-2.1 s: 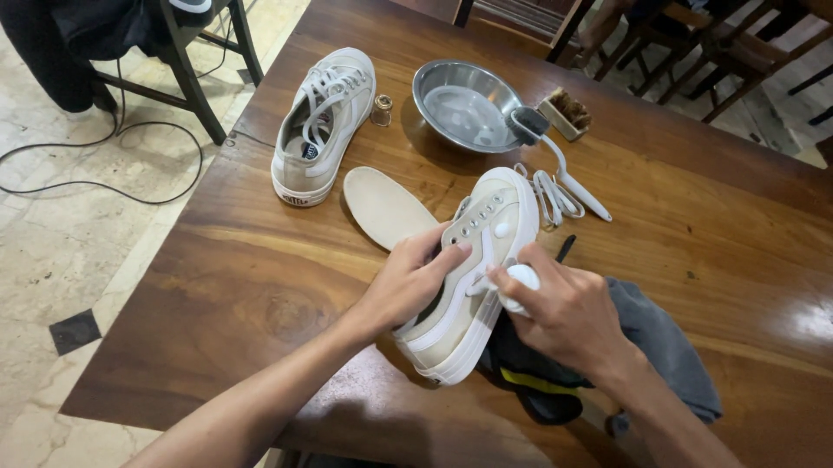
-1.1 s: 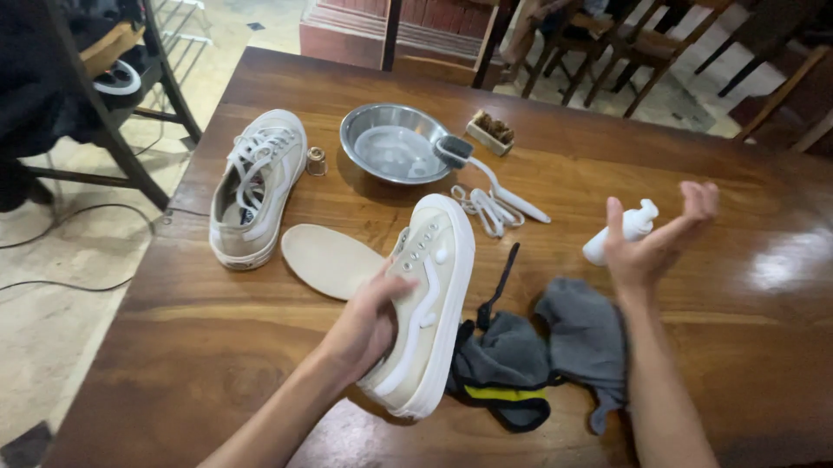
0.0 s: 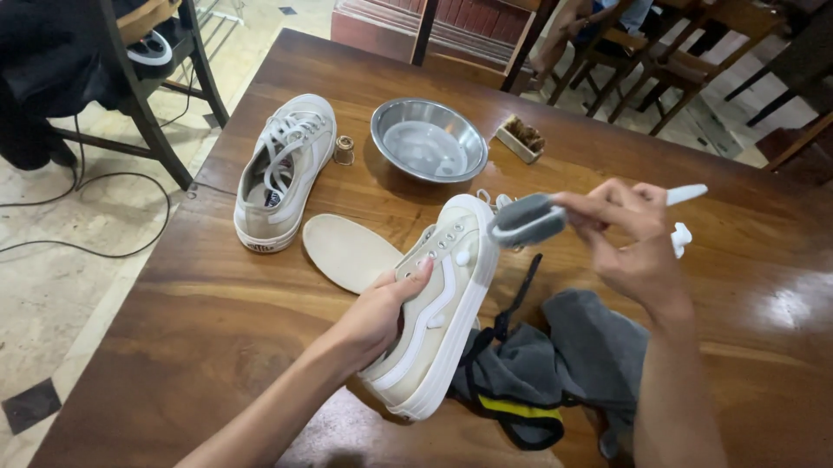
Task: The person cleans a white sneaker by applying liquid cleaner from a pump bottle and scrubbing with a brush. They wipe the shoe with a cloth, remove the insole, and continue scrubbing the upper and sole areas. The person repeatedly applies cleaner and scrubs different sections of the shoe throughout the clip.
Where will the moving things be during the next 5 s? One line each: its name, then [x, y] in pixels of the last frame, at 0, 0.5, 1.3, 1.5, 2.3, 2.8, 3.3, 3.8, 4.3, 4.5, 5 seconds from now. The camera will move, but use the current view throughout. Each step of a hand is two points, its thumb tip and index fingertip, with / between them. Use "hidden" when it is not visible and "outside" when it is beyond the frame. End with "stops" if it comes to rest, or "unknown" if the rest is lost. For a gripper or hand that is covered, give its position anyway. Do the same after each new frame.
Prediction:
unlaced white and beige sneaker: [435, 308] [439, 311] [449, 311] [451, 309] [448, 318] [458, 324] [450, 316] [450, 319] [446, 310] [449, 318] [440, 316]
white-handled gray scrub brush: [592, 209] [545, 239] [551, 236] [556, 226] [541, 266] [566, 236] [523, 277] [581, 244] [510, 301] [569, 249] [504, 309]
left hand: [429, 261]/[446, 275] [469, 262]/[463, 295] [459, 263]/[467, 293] [461, 258]/[467, 294] [478, 268]/[467, 316] [478, 270]/[472, 316] [475, 269]/[475, 313] [471, 273]/[469, 314] [479, 262]/[474, 294] [478, 265]/[475, 303] [470, 267]/[468, 305]
right hand: [567, 225]/[557, 198] [516, 253]/[504, 241] [510, 220]/[526, 244] [511, 225]/[527, 243] [505, 252]/[526, 266] [525, 227]/[540, 247] [489, 262]/[508, 281] [529, 234]/[542, 256] [478, 279]/[494, 299] [521, 240]/[533, 264] [475, 289]/[494, 309]

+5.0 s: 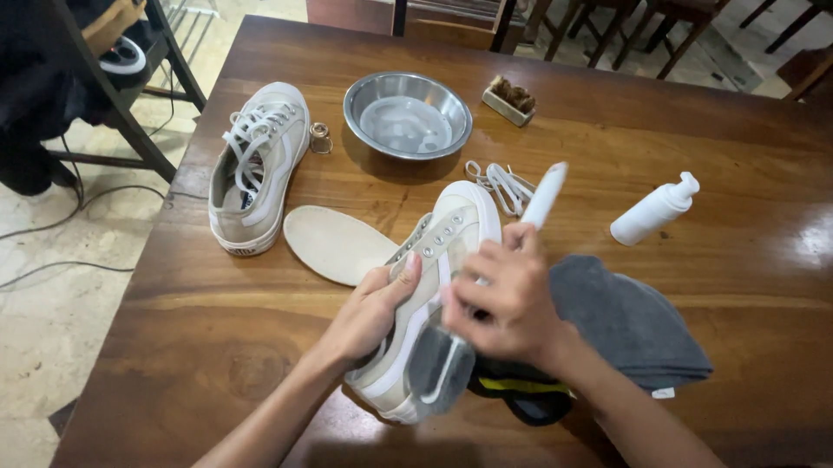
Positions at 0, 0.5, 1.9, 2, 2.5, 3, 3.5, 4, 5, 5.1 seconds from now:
white-handled gray scrub brush: [491, 286] [508, 256] [559, 145] [547, 92] [500, 115] [525, 101] [557, 217] [539, 204] [504, 284] [535, 223]
left hand: [445, 248]/[453, 286] [449, 250]/[452, 280] [422, 255]/[443, 291] [424, 256]/[446, 293] [423, 255]/[453, 277] [417, 249]/[441, 264] [443, 251]/[455, 267] [450, 246]/[470, 272] [438, 263]/[457, 283] [444, 261]/[466, 283]
right hand: [457, 269]/[479, 288] [469, 256]/[487, 271] [557, 109]/[552, 152] [564, 74]/[541, 100] [482, 123]/[451, 108] [522, 93]/[507, 100] [525, 219]/[516, 222] [484, 243]/[520, 232] [445, 314]/[483, 300] [471, 265]/[497, 256]

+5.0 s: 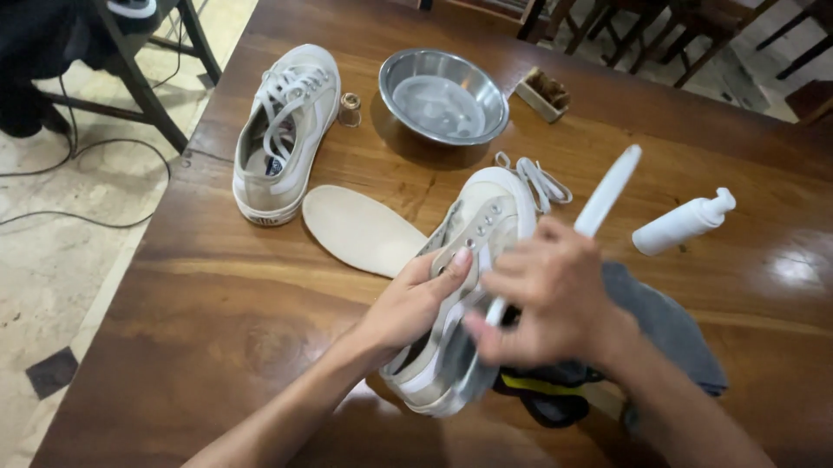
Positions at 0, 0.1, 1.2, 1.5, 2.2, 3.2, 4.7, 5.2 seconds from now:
white-handled gray scrub brush: [540, 276] [577, 217] [588, 247] [576, 230] [579, 183] [524, 339] [515, 336] [558, 224]
left hand: [474, 247]/[488, 270] [481, 246]/[497, 271] [477, 244]/[470, 282] [475, 246]/[468, 284] [466, 255]/[456, 288] [457, 246]/[463, 259] [461, 241]/[465, 263] [466, 244]/[456, 284]
right hand: [475, 300]/[515, 290] [503, 253]/[532, 246] [510, 275]/[535, 274] [519, 242]/[541, 250] [527, 183]/[551, 205] [462, 373]/[481, 352] [464, 404]/[480, 367] [523, 234]/[542, 239]

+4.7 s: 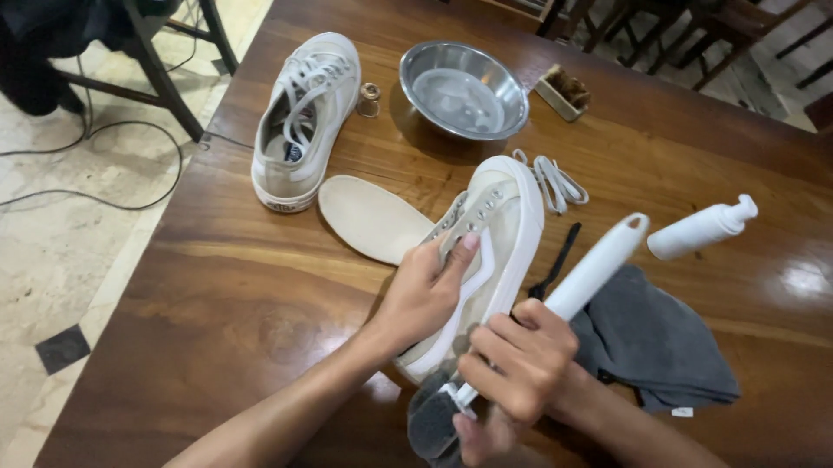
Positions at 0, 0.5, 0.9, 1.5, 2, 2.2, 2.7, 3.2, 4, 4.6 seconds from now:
unlaced white and beige sneaker: [476, 270] [473, 288] [468, 287] [473, 290] [478, 291] [470, 289] [471, 286] [472, 287] [471, 276] [465, 286]
white-handled gray scrub brush: [527, 335] [574, 225] [567, 213] [607, 181] [602, 192] [590, 253] [626, 166] [585, 168] [548, 313] [549, 253]
left hand: [474, 238]/[476, 261] [480, 242]/[467, 281] [480, 244]/[463, 280] [475, 253]/[462, 290] [482, 260]/[463, 299] [474, 253]/[457, 289] [477, 256]/[462, 291] [472, 256]/[458, 288] [472, 250]/[457, 277] [470, 252]/[460, 279]
right hand: [474, 401]/[490, 366] [536, 234]/[555, 240] [528, 229]/[550, 234] [564, 186]/[577, 201] [561, 191]/[571, 209] [533, 257]/[553, 267] [586, 157]/[593, 186] [549, 150]/[560, 184] [506, 323]/[523, 325] [513, 273]/[530, 273]

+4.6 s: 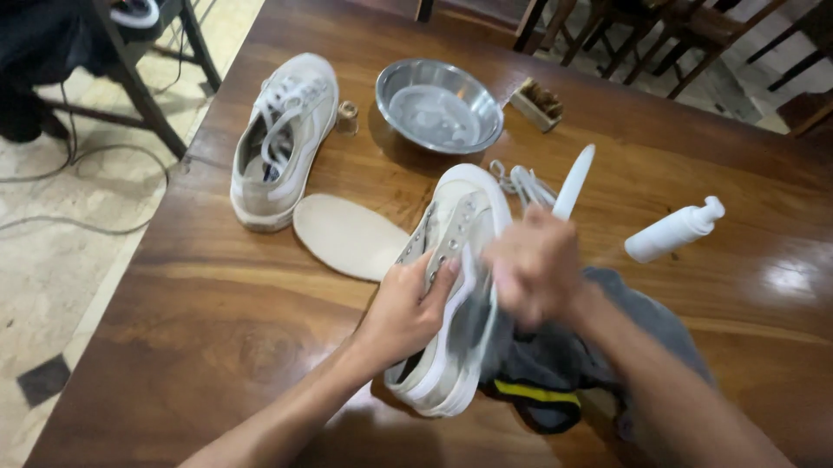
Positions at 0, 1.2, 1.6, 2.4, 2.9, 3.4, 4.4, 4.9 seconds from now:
unlaced white and beige sneaker: [450, 291] [455, 288] [449, 285] [448, 286] [454, 265] [450, 282] stops
white-handled gray scrub brush: [526, 255] [527, 143] [534, 148] stops
plain gray cloth: [644, 330] [644, 330] [612, 324] [495, 210] [478, 321] [507, 261] [527, 199] [506, 193]
left hand: [454, 257]/[446, 284] [456, 255]/[448, 291] [454, 254]/[451, 279] [457, 249]/[459, 260] stops
right hand: [496, 276]/[513, 275] [536, 170]/[537, 144] [597, 345]/[588, 290] [511, 232]/[479, 212] [492, 369]/[454, 354] [507, 277]/[486, 265] [535, 228]/[499, 203] [528, 217]/[495, 191]

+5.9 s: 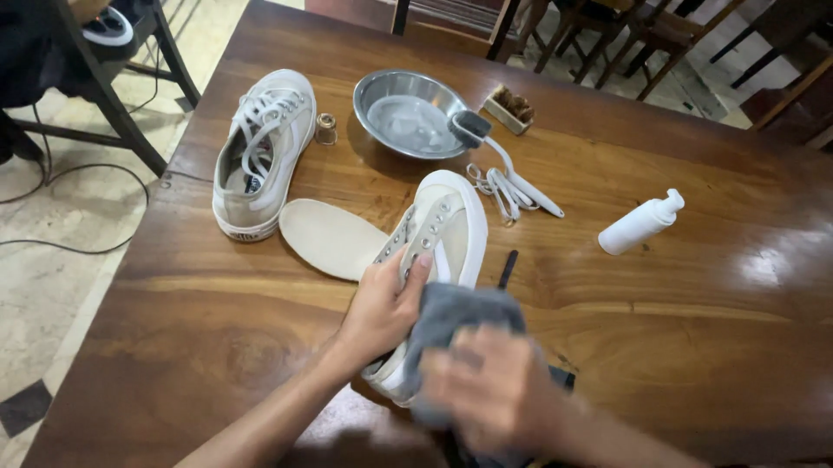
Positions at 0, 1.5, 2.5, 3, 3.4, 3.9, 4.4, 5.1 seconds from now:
unlaced white and beige sneaker: [432, 270] [436, 285] [432, 293] [427, 293] [432, 296] [433, 292] [433, 294] [439, 304]
white pump bottle: [639, 224] [639, 224] [496, 295] [487, 281] [504, 276] [495, 283] [525, 253] [666, 223]
plain gray cloth: [466, 341] [592, 275] stops
left hand: [428, 260]/[422, 281] [436, 254]/[432, 278] [426, 240]/[408, 298] [424, 240]/[415, 321] [422, 242]/[430, 302] [424, 241]/[429, 299] [421, 238]/[443, 275] [441, 266]/[444, 237]
right hand: [453, 399]/[432, 387] [588, 265]/[599, 235] [492, 297]/[451, 290] [483, 287]/[440, 277] [486, 291]/[463, 263] [479, 296]/[454, 273] [510, 267]/[510, 218] [663, 207]/[752, 204]

